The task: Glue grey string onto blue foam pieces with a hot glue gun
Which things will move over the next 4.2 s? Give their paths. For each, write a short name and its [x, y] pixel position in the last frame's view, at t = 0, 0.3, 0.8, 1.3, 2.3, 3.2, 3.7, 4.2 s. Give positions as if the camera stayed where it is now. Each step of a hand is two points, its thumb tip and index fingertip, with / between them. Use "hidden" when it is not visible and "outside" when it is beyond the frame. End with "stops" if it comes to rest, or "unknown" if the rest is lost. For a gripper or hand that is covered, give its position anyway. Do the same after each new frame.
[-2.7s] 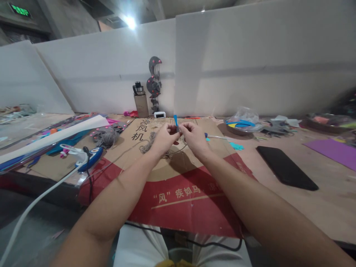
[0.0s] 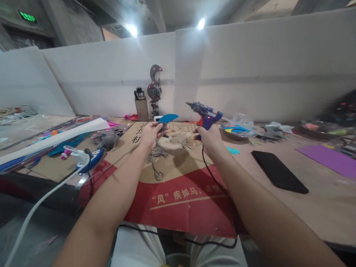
blue hot glue gun: [205, 114] [185, 122] [182, 128] [182, 127] [182, 127] [190, 134] [201, 142] [201, 142]
right hand: [197, 126]/[197, 121] [181, 132]/[180, 129] [180, 136]/[179, 130] [180, 136]/[180, 128] [181, 136]/[181, 129] [184, 140]/[187, 140] [174, 134]/[178, 131] [167, 132]/[169, 130]

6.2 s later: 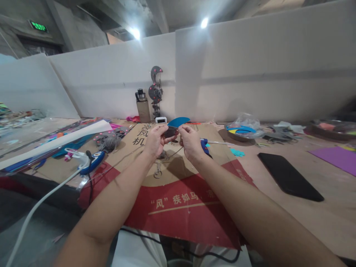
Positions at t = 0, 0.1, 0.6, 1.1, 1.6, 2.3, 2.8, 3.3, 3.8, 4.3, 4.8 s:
blue foam crescent: [176, 125] [176, 125] [175, 125] [174, 125] [171, 129] [168, 126] [169, 126] [169, 127] [168, 126] [168, 126] [150, 119]
loose grey string bundle: [162, 158] [162, 158] [162, 158] [161, 158] [161, 160] [161, 158] [161, 157] [161, 157] [161, 156] [161, 156] [156, 153]
left hand: [169, 127]/[170, 126] [169, 126]/[169, 127] [168, 127]/[168, 126] [168, 126]/[168, 129] [177, 136]/[176, 134] [173, 132]/[172, 130] [171, 131]/[171, 134] [169, 132]/[170, 133] [169, 131]/[169, 131] [169, 131]/[169, 132] [151, 122]/[151, 124]

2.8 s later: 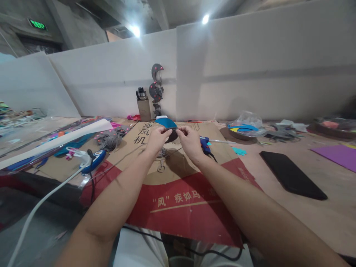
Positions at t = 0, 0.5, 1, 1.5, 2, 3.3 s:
blue foam crescent: [170, 125] [170, 125] [169, 125] [169, 124] [150, 118] [131, 117]
left hand: [173, 130]/[172, 133] [170, 130]/[171, 131] [170, 130]/[170, 130] [170, 129]/[170, 130] [152, 121]/[151, 122] [134, 120]/[134, 120]
right hand: [177, 130]/[176, 131] [178, 131]/[177, 134] [177, 131]/[176, 134] [177, 131]/[177, 133] [175, 131]/[176, 136] [183, 147]/[182, 152]

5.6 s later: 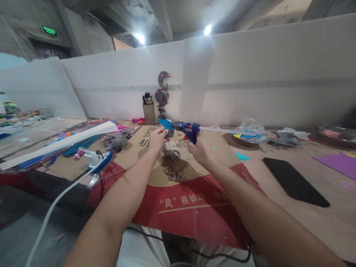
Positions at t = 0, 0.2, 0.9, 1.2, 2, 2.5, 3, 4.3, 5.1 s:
blue foam crescent: [167, 125] [168, 125] [167, 125] [169, 124] [168, 124] [166, 123] [173, 125] [183, 129] [183, 129]
blue hot glue gun: hidden [187, 130] [187, 131] [187, 132] [187, 132] [190, 131] [200, 145] [192, 142] [192, 142]
left hand: [170, 128]/[168, 132] [171, 129]/[169, 133] [169, 128]/[168, 131] [170, 129]/[169, 131] [169, 128]/[168, 130] [167, 127]/[166, 129] [173, 130]/[173, 129] [182, 132]/[181, 132] [181, 132]/[180, 135]

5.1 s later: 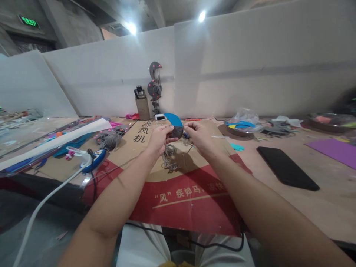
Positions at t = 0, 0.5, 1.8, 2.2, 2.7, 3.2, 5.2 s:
blue foam crescent: [176, 123] [176, 124] [175, 124] [175, 123] [176, 123] [177, 122] [158, 115]
left hand: [174, 126]/[173, 129] [174, 127]/[174, 128] [173, 128]/[175, 128] [173, 126]/[174, 127] [174, 127]/[175, 128] [181, 132]/[176, 127] [155, 120]/[155, 121]
right hand: [184, 126]/[185, 129] [182, 127]/[185, 130] [182, 128]/[183, 129] [184, 127]/[184, 128] [182, 127]/[183, 129] [181, 129]/[183, 130] [189, 128]/[192, 136]

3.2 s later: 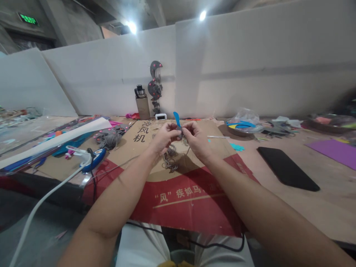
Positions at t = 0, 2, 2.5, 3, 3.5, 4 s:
blue foam crescent: [177, 122] [159, 114] [168, 118] [166, 124] [168, 126] [171, 124]
blue hot glue gun: hidden [190, 136] [199, 130] [193, 130] [186, 129] [185, 131]
loose grey string bundle: [170, 158] [169, 151] stops
left hand: [182, 131]/[177, 127] [156, 119]/[156, 120] [161, 123]/[160, 124] [163, 127]/[163, 128] [168, 128]/[167, 130] [169, 127]/[167, 128]
right hand: [182, 129]/[183, 130] [190, 128]/[192, 136] [197, 138]/[199, 138] unknown

